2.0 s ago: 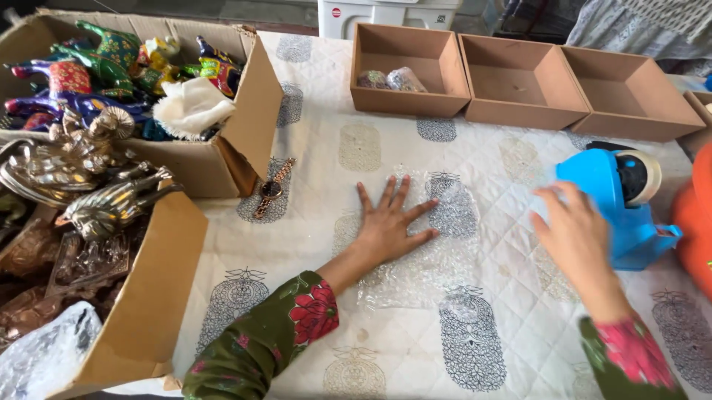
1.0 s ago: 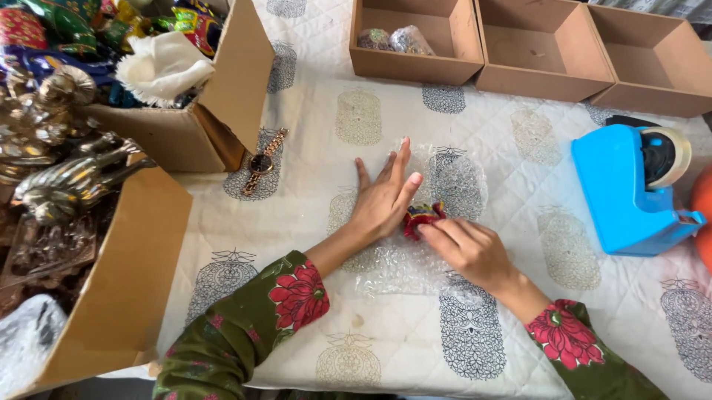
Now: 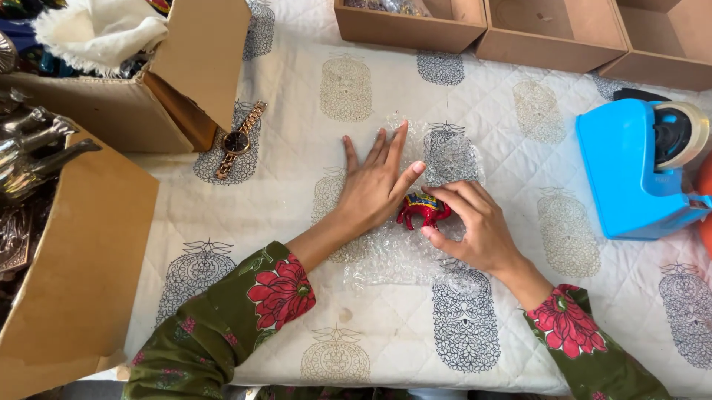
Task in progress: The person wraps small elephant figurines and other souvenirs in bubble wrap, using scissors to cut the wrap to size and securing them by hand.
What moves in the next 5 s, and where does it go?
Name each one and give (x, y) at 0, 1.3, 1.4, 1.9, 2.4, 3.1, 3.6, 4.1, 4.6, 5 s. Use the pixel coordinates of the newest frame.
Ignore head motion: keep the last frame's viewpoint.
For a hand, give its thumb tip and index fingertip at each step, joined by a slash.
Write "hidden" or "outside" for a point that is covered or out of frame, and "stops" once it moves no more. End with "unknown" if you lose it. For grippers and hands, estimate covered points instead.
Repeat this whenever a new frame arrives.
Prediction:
small red painted elephant figurine: (423, 210) (420, 201) (419, 203) (422, 199) (440, 201) (421, 206) (435, 199) (429, 199) (418, 198) (419, 195)
clear bubble wrap sheet: (413, 209) (413, 209) (413, 209) (425, 214) (425, 229) (419, 234) (423, 233) (423, 237) (412, 234) (409, 242)
left hand: (420, 166)/(399, 122) (419, 161)/(404, 126) (418, 161)/(409, 131) (445, 241)/(451, 240) (420, 252)/(457, 166) (401, 227)/(434, 183) (405, 227)/(434, 212) (407, 222)/(430, 216) (411, 232)/(424, 224) (425, 235)/(428, 207)
right hand: (423, 230)/(428, 188) (421, 230)/(426, 182) (422, 231)/(427, 180) (452, 225)/(436, 183) (450, 217)/(456, 190) (463, 190)/(467, 178) (469, 187)/(470, 183) (474, 199)/(473, 191) (436, 221)/(432, 208) (434, 234)/(423, 214)

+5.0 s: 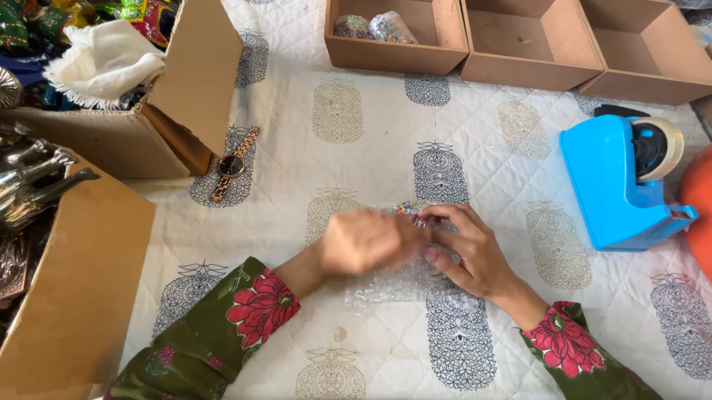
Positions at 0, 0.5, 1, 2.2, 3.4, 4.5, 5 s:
small red painted elephant figurine: (411, 216) (420, 222) (424, 219) (409, 220) (413, 223) (421, 222) (415, 227)
left hand: (417, 254)/(419, 227) (411, 229)/(404, 208) (413, 240)/(413, 204) (414, 233)/(410, 186) (408, 233)/(412, 204) (413, 268)/(417, 251) (411, 277)/(402, 272)
right hand: (426, 253)/(416, 234) (437, 237)/(444, 199) (425, 237)/(429, 209) (422, 256)/(428, 217) (441, 226)/(430, 215) (434, 257)/(437, 234) (437, 233)/(441, 227)

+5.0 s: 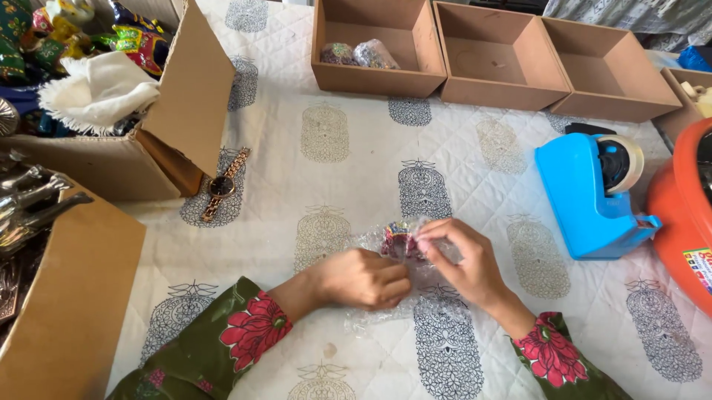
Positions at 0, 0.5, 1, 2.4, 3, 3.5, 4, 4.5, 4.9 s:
small red painted elephant figurine: (400, 240) (409, 237) (403, 237) (408, 232) (413, 256) (413, 261) (411, 263) (417, 267) (412, 268)
clear bubble wrap sheet: (400, 267) (387, 278) (393, 272) (400, 262) (406, 274) (407, 269) (403, 274) (411, 276) (403, 279)
left hand: (398, 290)/(389, 284) (401, 244)/(393, 237) (396, 241)/(392, 216) (394, 249)/(398, 216) (382, 269)/(404, 262) (383, 282)/(425, 274) (376, 289)/(416, 271) (402, 310)/(404, 254) (392, 288)/(393, 257)
right hand: (422, 245)/(425, 239) (405, 272)/(403, 257) (416, 241)/(416, 207) (419, 248)/(426, 223) (433, 252)/(432, 249) (446, 254)/(429, 245) (421, 278)/(408, 256) (425, 280)/(417, 256) (420, 288)/(415, 261)

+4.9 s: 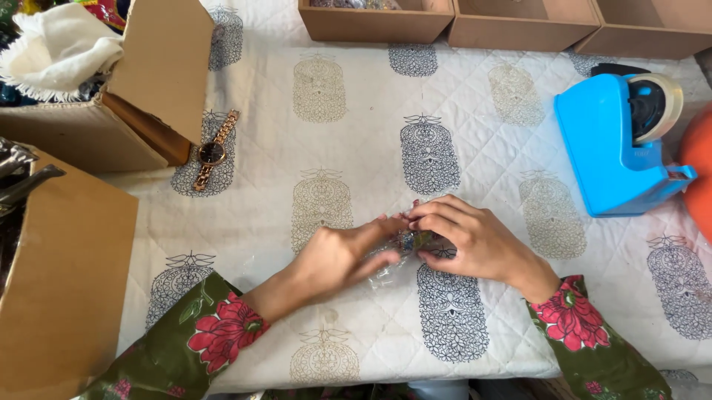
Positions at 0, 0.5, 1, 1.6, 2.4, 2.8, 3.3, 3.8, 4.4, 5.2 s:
small red painted elephant figurine: (415, 237) (418, 218) (425, 181) (425, 193) (420, 202) (414, 212) (406, 228) (403, 231) (418, 215) (414, 219)
clear bubble wrap sheet: (406, 248) (416, 217) (418, 178) (414, 193) (423, 203) (410, 212) (392, 229) (390, 234) (409, 217) (404, 217)
left hand: (394, 258)/(395, 225) (411, 214)/(420, 191) (416, 197)/(416, 173) (386, 158)/(387, 146) (409, 207)/(412, 188) (401, 204)/(402, 196) (390, 238)/(374, 202) (396, 201)/(387, 191) (366, 195)/(380, 166) (356, 181)/(368, 157)
right hand: (424, 257)/(419, 229) (438, 230)/(427, 220) (436, 207)/(434, 179) (440, 211)/(437, 177) (434, 220)/(438, 194) (433, 226)/(427, 209) (423, 240)/(418, 222) (423, 244)/(421, 222) (437, 232)/(437, 208) (432, 237)/(435, 211)

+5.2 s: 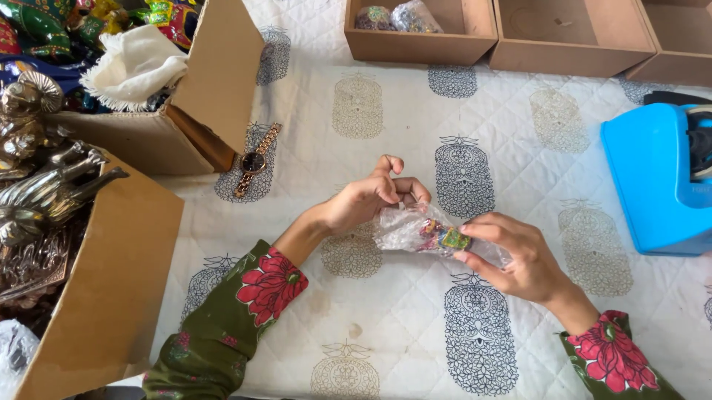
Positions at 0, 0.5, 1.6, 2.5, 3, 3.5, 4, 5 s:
small red painted elephant figurine: (444, 237) (454, 217) (442, 230) (440, 226) (446, 226) (439, 236) (440, 235) (443, 229)
clear bubble wrap sheet: (434, 234) (456, 219) (442, 225) (442, 225) (441, 226) (429, 238) (429, 237) (443, 232)
left hand: (388, 195)/(401, 172) (415, 187)/(409, 161) (379, 203)/(383, 197) (432, 214)/(437, 195) (415, 214)/(424, 204) (411, 198)/(404, 217) (407, 189)/(404, 213) (418, 178)/(413, 169)
right hand: (461, 256)/(466, 230) (486, 232)/(466, 225) (461, 249)/(447, 243) (457, 247)/(451, 233) (465, 246)/(465, 230) (453, 251)/(458, 228) (453, 251)/(461, 222) (461, 250)/(465, 222)

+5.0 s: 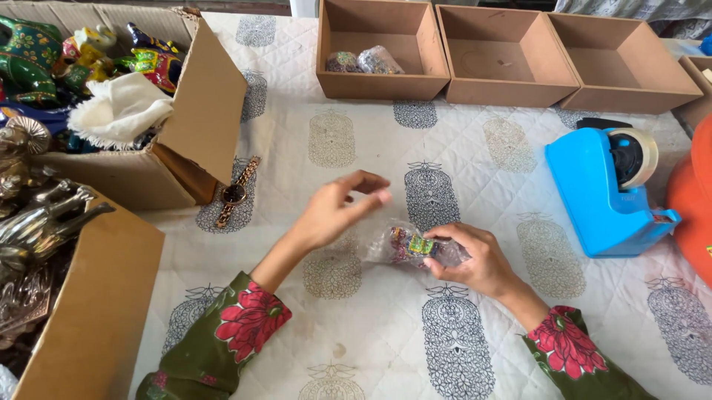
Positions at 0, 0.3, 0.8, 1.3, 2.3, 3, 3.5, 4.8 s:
left hand: (383, 198)/(381, 191) (404, 243)/(402, 224) (372, 197)/(374, 182) (409, 240)/(411, 229) (398, 218)/(396, 221) (401, 227)/(403, 192) (402, 227)/(407, 194) (402, 229)/(415, 201)
right hand: (429, 263)/(430, 236) (432, 259)/(433, 233) (440, 250)/(439, 228) (431, 256)/(428, 232) (450, 230)/(446, 218) (453, 221)/(447, 212) (464, 212)/(461, 210) (430, 243)/(425, 218)

